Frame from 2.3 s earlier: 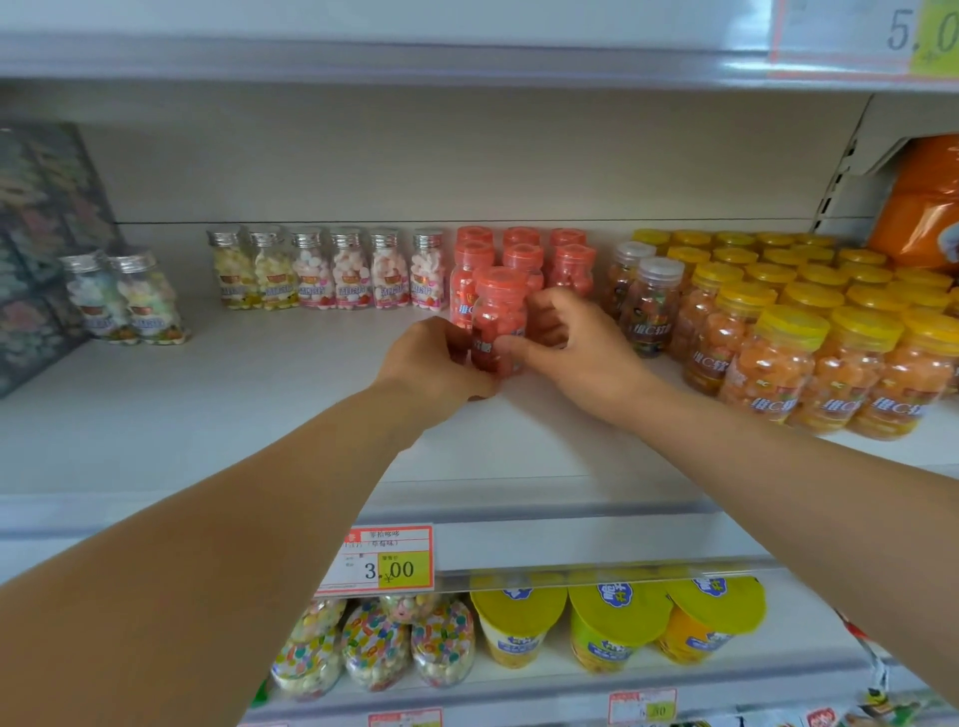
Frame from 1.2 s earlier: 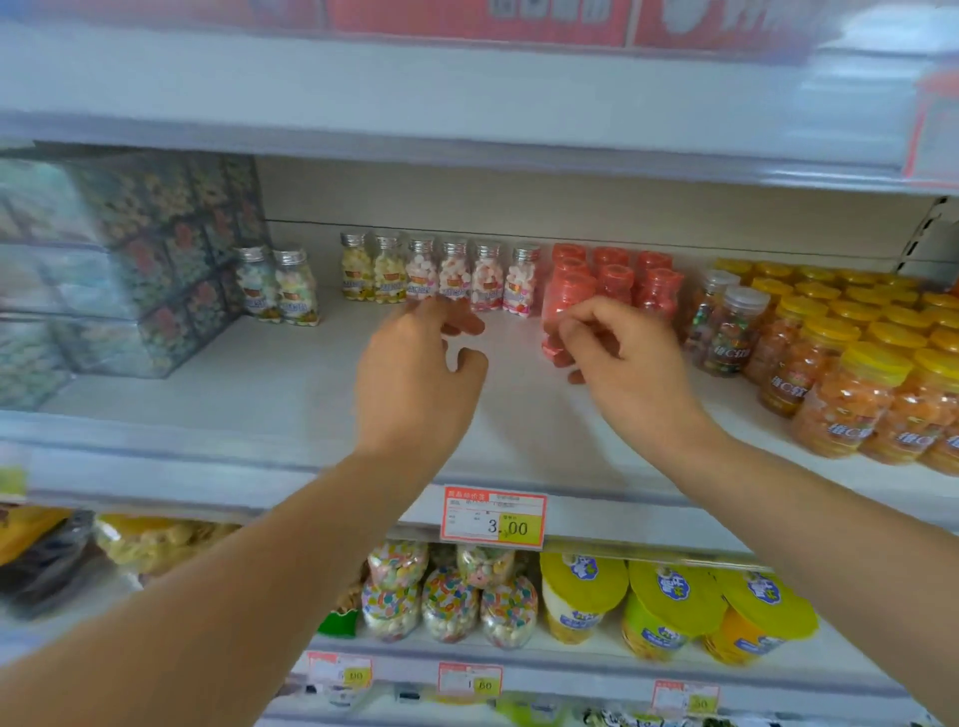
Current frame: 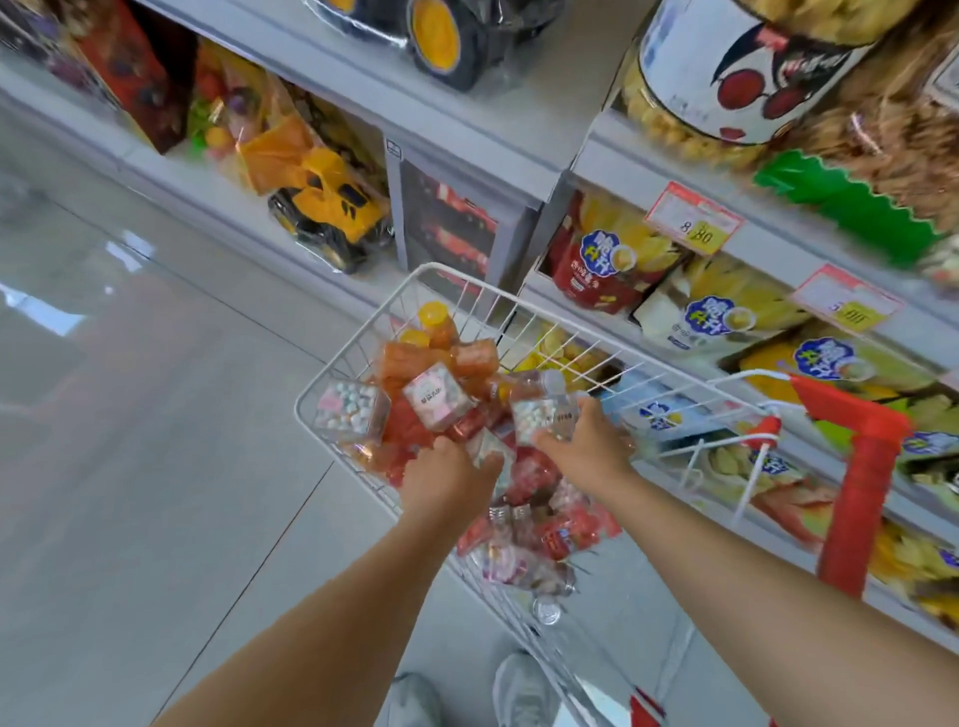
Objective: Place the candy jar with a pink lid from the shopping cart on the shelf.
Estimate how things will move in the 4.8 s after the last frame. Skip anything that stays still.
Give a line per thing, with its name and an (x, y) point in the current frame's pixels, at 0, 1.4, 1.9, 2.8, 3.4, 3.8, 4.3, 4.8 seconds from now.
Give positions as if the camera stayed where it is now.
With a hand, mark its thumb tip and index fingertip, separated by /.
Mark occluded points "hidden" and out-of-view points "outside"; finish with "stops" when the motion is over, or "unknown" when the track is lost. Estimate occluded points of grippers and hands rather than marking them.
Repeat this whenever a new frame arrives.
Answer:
left hand: (493, 450)/(450, 459) outside unknown
right hand: (535, 429)/(573, 398) outside unknown

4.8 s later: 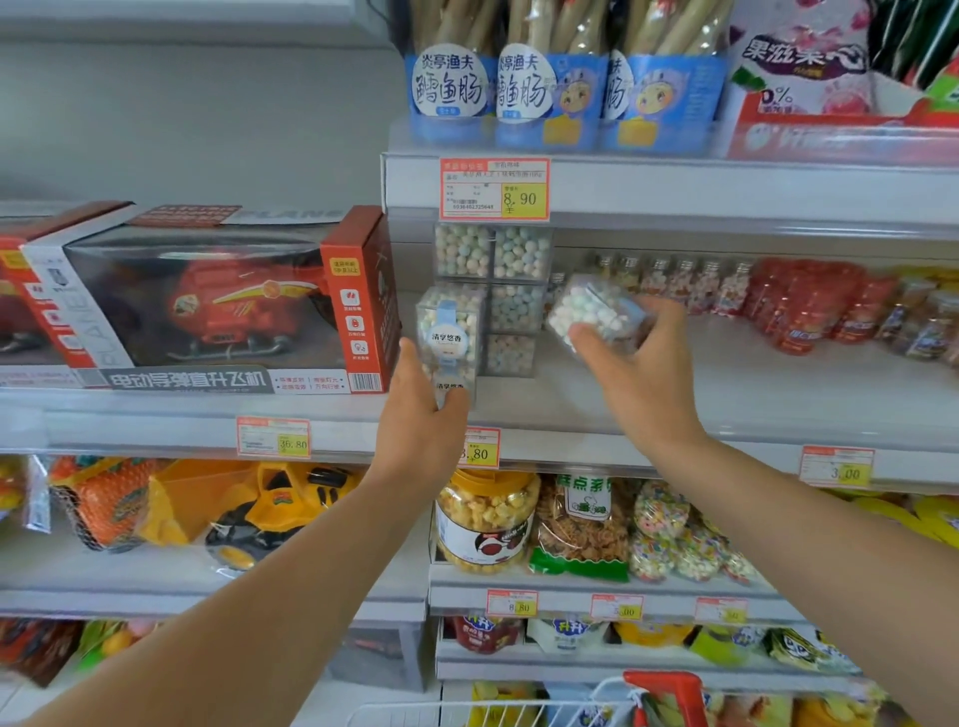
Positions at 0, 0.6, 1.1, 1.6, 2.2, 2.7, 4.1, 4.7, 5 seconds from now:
clear candy cube with blue label: (595, 316) (465, 272) (459, 275) (458, 277) hidden hidden (451, 270) stops
clear candy cube with pink label: outside outside outside outside outside outside (510, 568) (544, 364) (512, 369)
left hand: (454, 378)/(406, 329) (422, 351)/(414, 299) (424, 338)/(410, 285) (432, 342)/(412, 288) (356, 704)/(378, 710) outside (490, 571)/(490, 546) (475, 417)/(422, 365) (473, 425)/(431, 368)
right hand: (575, 329)/(624, 301) (416, 274)/(491, 258) (442, 305)/(487, 282) (444, 308)/(494, 285) (431, 654)/(428, 662) outside (503, 595)/(532, 533) (548, 379)/(574, 330) (520, 369)/(536, 338)

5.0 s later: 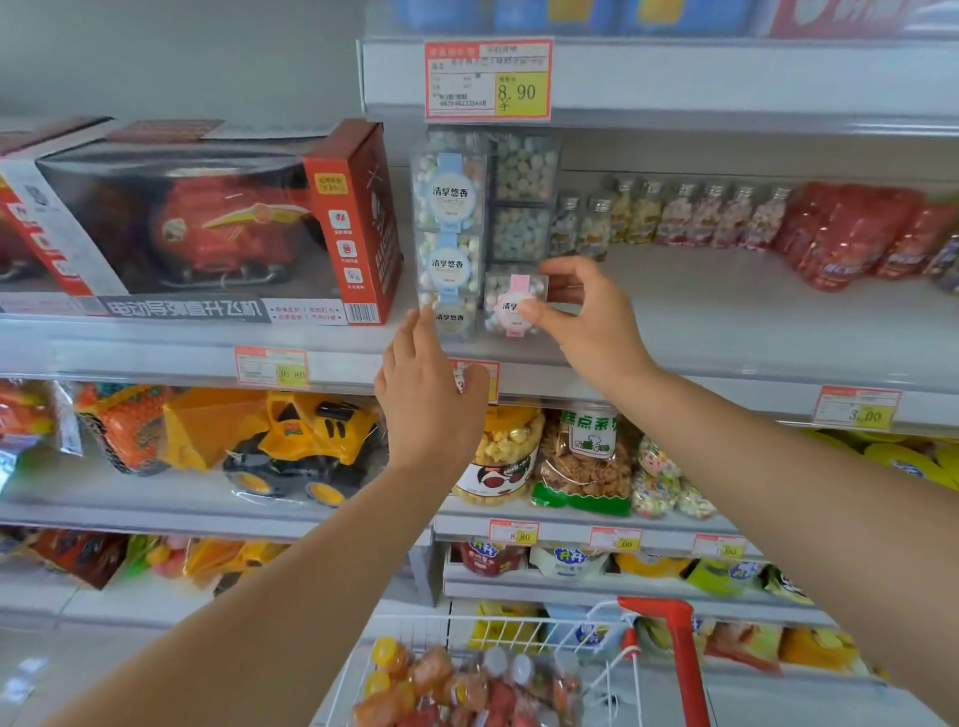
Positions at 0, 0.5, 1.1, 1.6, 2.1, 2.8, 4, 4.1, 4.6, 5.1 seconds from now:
clear candy cube with pink label: outside outside outside outside outside (417, 558) (551, 455) (558, 412) (541, 247) (520, 257)
left hand: (469, 357)/(427, 299) (473, 371)/(442, 303) (367, 556)/(382, 536) outside outside (397, 554)/(387, 553) (516, 420)/(517, 391) (487, 386)/(495, 369) (470, 329)/(412, 264) (464, 322)/(411, 253)
right hand: (522, 302)/(540, 268) (525, 317)/(548, 298) (437, 514)/(439, 514) outside outside/(366, 705) (450, 526)/(419, 528) (541, 494)/(544, 412) (549, 456)/(569, 382) (525, 282)/(578, 236) (504, 282)/(551, 248)

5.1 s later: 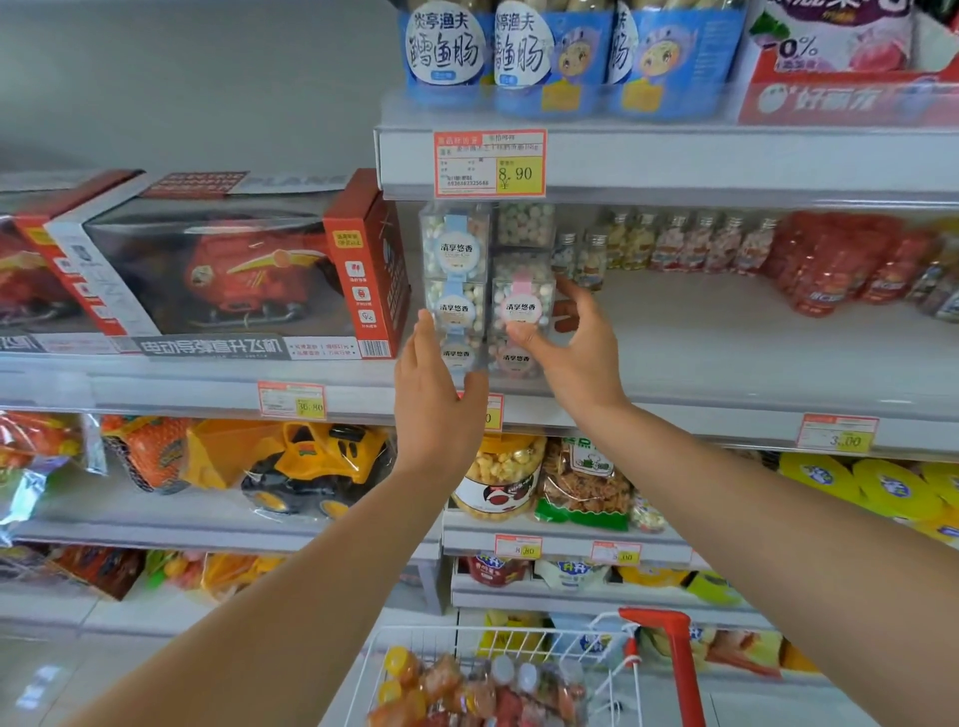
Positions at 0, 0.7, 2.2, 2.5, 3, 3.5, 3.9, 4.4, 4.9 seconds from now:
candy jar with pink lid: hidden hidden (443, 710) (460, 662) (575, 562) (898, 370) outside (928, 303) (891, 286)
candy jar with pink lid: outside outside outside (413, 683) (499, 571) (766, 407) (904, 320) (884, 311) (883, 310)
left hand: (471, 362)/(422, 300) (385, 629)/(404, 621) outside/(398, 724) (412, 647)/(427, 658) (505, 556)/(501, 543) (742, 394)/(758, 386) (907, 338)/(871, 302) (877, 331)/(844, 294) (880, 342)/(832, 319)
right hand: (507, 321)/(550, 286) (466, 598)/(460, 599) outside/(461, 711) (450, 691)/(457, 660) (546, 592)/(563, 543) (819, 400)/(852, 362) (934, 337)/outside (877, 330)/(907, 280) (856, 316)/(873, 298)

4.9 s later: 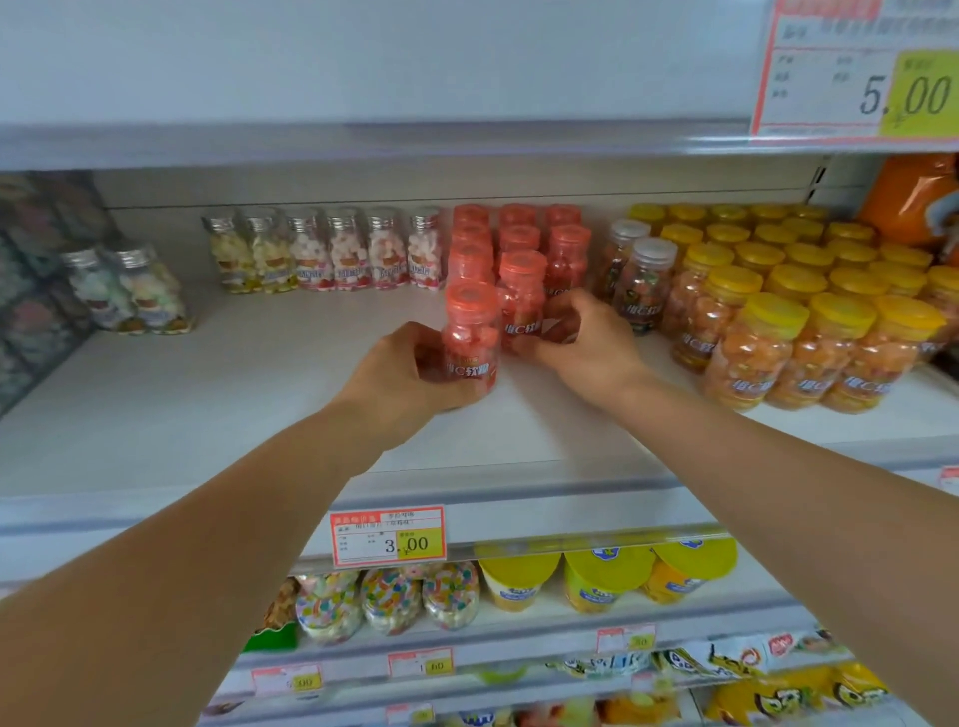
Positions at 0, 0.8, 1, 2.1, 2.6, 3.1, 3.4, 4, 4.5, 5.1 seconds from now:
candy jar with pink lid: (470, 337) (509, 336) (571, 323) (576, 282) stops
left hand: (496, 378)/(461, 347) (453, 378)/(456, 345) (463, 376)/(436, 332) (195, 473)/(233, 431) outside outside outside outside outside outside
right hand: (502, 338)/(535, 311) (484, 380)/(504, 350) (545, 356)/(558, 347) (330, 467)/(330, 484) outside outside outside outside outside outside

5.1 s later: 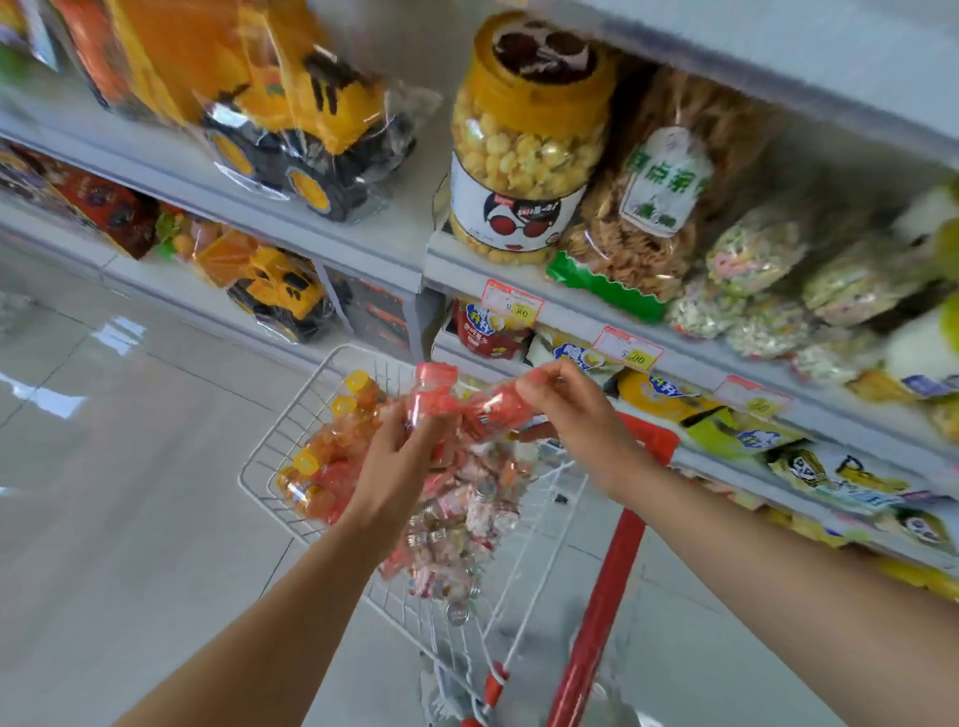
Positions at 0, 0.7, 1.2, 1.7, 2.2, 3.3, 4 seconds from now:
candy jar with pink lid: (433, 408) hidden outside outside outside hidden hidden
candy jar with pink lid: (501, 406) hidden outside outside outside hidden hidden

